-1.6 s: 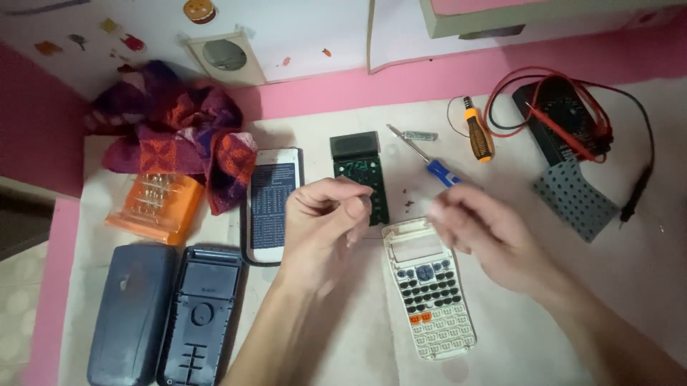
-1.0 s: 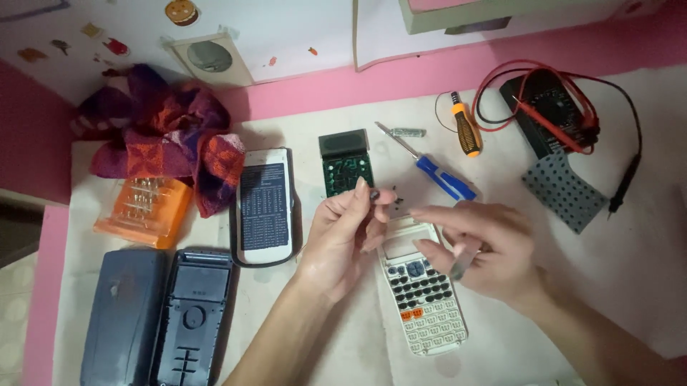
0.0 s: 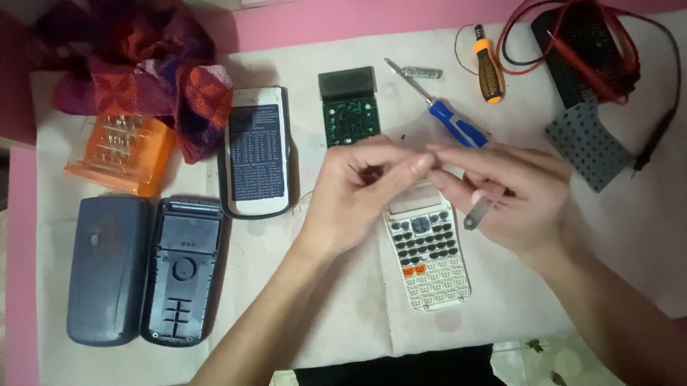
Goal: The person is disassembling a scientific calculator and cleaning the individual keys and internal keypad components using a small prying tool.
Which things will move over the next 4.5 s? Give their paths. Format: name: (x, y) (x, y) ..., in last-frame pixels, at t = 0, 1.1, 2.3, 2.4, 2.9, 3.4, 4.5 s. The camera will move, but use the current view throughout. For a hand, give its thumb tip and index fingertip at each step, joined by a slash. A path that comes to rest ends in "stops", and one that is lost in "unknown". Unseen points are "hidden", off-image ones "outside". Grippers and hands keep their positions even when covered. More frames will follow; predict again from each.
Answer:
pink-handled metal prying tool: (482, 206) (448, 290) (436, 293) (433, 290) (420, 294) (439, 296) (430, 293)
left hand: (425, 165)/(438, 162) (337, 110)/(397, 130) (336, 112)/(395, 127) (335, 114)/(393, 129) (326, 114)/(393, 128) (338, 121)/(386, 138) (338, 120)/(390, 133)
right hand: (430, 175)/(439, 149) (432, 266)/(426, 257) (457, 250)/(421, 264) (463, 246)/(424, 266) (435, 254)/(427, 270) (475, 257)/(427, 262) (443, 288)/(418, 268)

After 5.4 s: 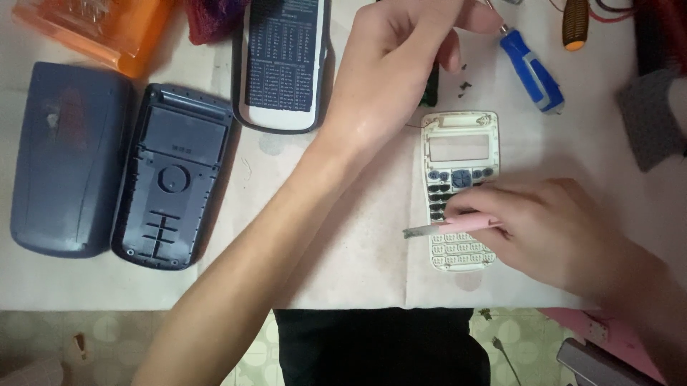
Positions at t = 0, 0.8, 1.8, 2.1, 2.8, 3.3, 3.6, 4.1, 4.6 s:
pink-handled metal prying tool: (453, 226) (454, 228) (451, 231) (450, 234) (451, 235) (620, 10) (568, 44) (542, 64) (557, 67)
small black calculator key: hidden hidden hidden hidden hidden (554, 77) (533, 81) (515, 87) (503, 97)
left hand: outside/(501, 35) outside/(502, 33) outside/(495, 41) outside/(499, 38) outside/(498, 36) (523, 56)/(547, 11) (524, 92)/(543, 49) (527, 88)/(534, 58) (521, 107)/(521, 77)
right hand: (475, 225)/(459, 213) (475, 225)/(462, 212) (477, 227)/(459, 212) (476, 228)/(456, 212) (488, 218)/(458, 213) (561, 67)/(535, 94) (526, 90)/(520, 101) (495, 97)/(493, 110) (491, 105)/(495, 119)

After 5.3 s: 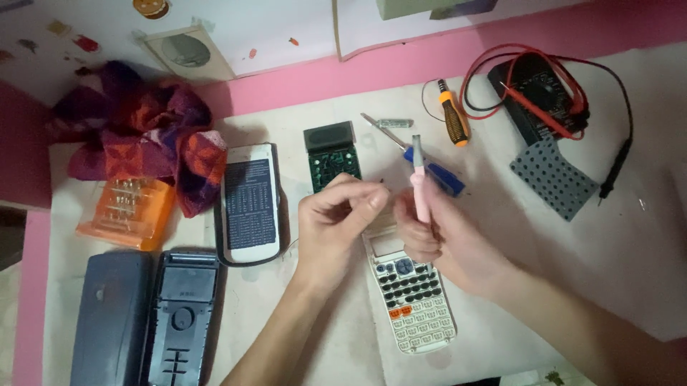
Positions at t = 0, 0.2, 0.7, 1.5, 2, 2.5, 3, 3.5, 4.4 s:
pink-handled metal prying tool: (420, 181) (396, 198) (390, 205) (377, 219) (394, 213) (453, 185) (478, 209) (470, 239) (419, 284)
small black calculator key: (384, 199) (381, 197) (372, 190) (350, 178) (337, 171) (354, 179) (392, 202) (406, 209) (393, 278)
left hand: (385, 196)/(385, 187) (366, 184)/(371, 179) (376, 190)/(374, 182) (361, 194)/(365, 190) (330, 175)/(345, 171) (348, 182)/(366, 181) (385, 206)/(394, 204) (393, 211)/(411, 206) (315, 167)/(353, 150)
right hand: (417, 179)/(400, 216) (402, 199)/(390, 236) (401, 208)/(387, 245) (376, 226)/(387, 268) (403, 215)/(390, 257) (469, 175)/(433, 230) (412, 231)/(411, 197) (406, 212)/(413, 201) (411, 272)/(394, 274)

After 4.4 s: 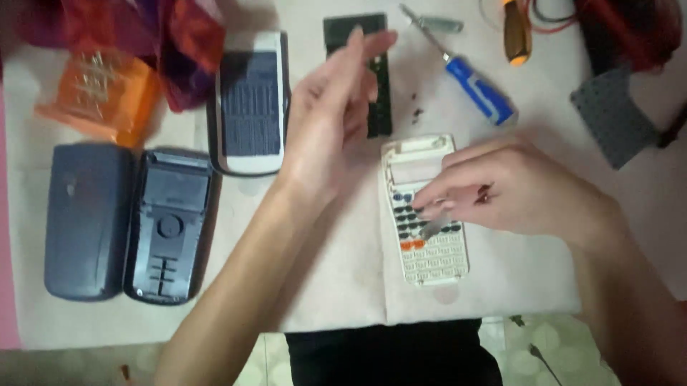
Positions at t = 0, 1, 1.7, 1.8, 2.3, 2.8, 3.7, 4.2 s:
pink-handled metal prying tool: (445, 218) (431, 237) (420, 247) (417, 252) (412, 281) (408, 279) (400, 276) (393, 267)
left hand: (355, 42)/(398, 36) (354, 41)/(402, 53) (352, 42)/(401, 54) (352, 43)/(400, 56) (348, 48)/(400, 54) (342, 47)/(395, 50) (343, 44)/(396, 53) (344, 43)/(398, 59)
right hand: (437, 203)/(418, 204) (430, 237)/(417, 241) (415, 240)/(407, 237) (417, 232)/(411, 238) (418, 258)/(429, 240) (388, 273)/(420, 238) (413, 240)/(430, 244) (393, 261)/(422, 241)

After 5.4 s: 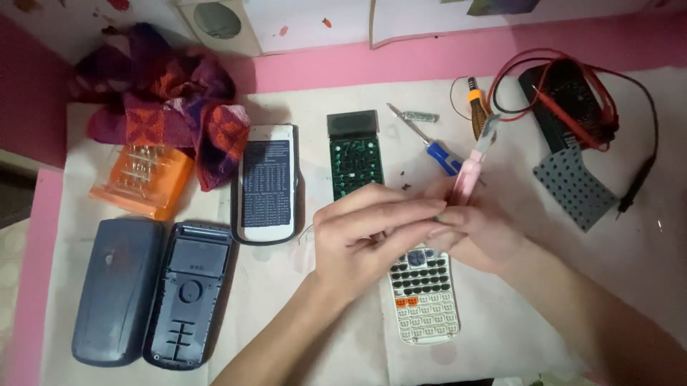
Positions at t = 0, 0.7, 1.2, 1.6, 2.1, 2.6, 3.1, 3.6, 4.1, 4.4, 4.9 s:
pink-handled metal prying tool: (476, 161) (413, 190) (401, 203) (395, 205) (384, 201) (380, 204) (480, 254) (459, 261) (459, 260) (424, 316) (434, 313)
small black calculator key: (438, 219) (389, 168) (379, 178) (375, 182) (360, 170) (352, 169) (407, 198) (413, 221) (419, 242) (395, 301) (398, 289)
left hand: (436, 226)/(435, 203) (395, 173)/(392, 158) (382, 184)/(384, 168) (377, 185)/(391, 177) (355, 173)/(371, 168) (343, 171)/(358, 162) (398, 206)/(402, 200) (419, 215)/(420, 205) (407, 192)/(408, 209) (349, 154)/(381, 160) (347, 161)/(385, 169)
right hand: (438, 215)/(441, 229) (427, 191)/(416, 226) (415, 201)/(400, 236) (413, 207)/(402, 239) (395, 213)/(398, 246) (389, 212)/(393, 248) (414, 219)/(426, 197) (422, 211)/(429, 212) (426, 242)/(427, 245) (408, 312)/(403, 305) (427, 298)/(406, 287)

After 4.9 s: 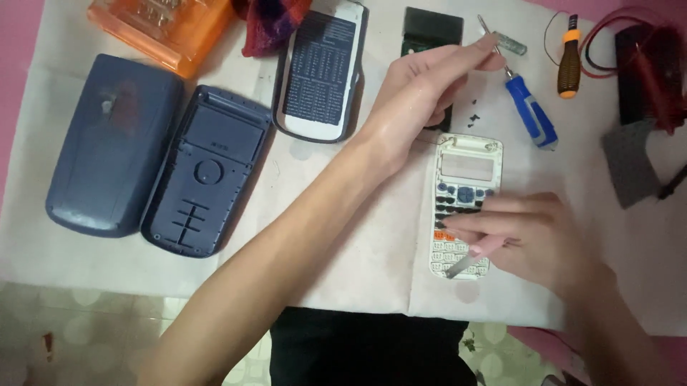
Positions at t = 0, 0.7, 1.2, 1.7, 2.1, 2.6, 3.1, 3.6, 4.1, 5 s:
pink-handled metal prying tool: (476, 253) (476, 281) (527, 275) (512, 278) (505, 266) (476, 260) (605, 49) (561, 86) (509, 118) (484, 120)
small white calculator key: hidden hidden (484, 240) (484, 240) (496, 206) (515, 151) (540, 80) (512, 106) (498, 100) (488, 86)
left hand: (491, 38)/(508, 72) (495, 47)/(507, 74) (491, 47)/(506, 73) (497, 50)/(503, 81) (490, 37)/(504, 76) (497, 46)/(507, 75) (529, 135)/(537, 54) (538, 119)/(539, 76) (507, 111)/(504, 93) (490, 83)/(492, 78)
right hand: (468, 239)/(453, 223) (465, 235)/(453, 238) (507, 257)/(502, 243) (495, 255)/(495, 245) (508, 241)/(497, 242) (476, 258)/(496, 237) (545, 88)/(526, 76) (500, 115)/(505, 127) (526, 126)/(496, 152) (501, 131)/(487, 183)

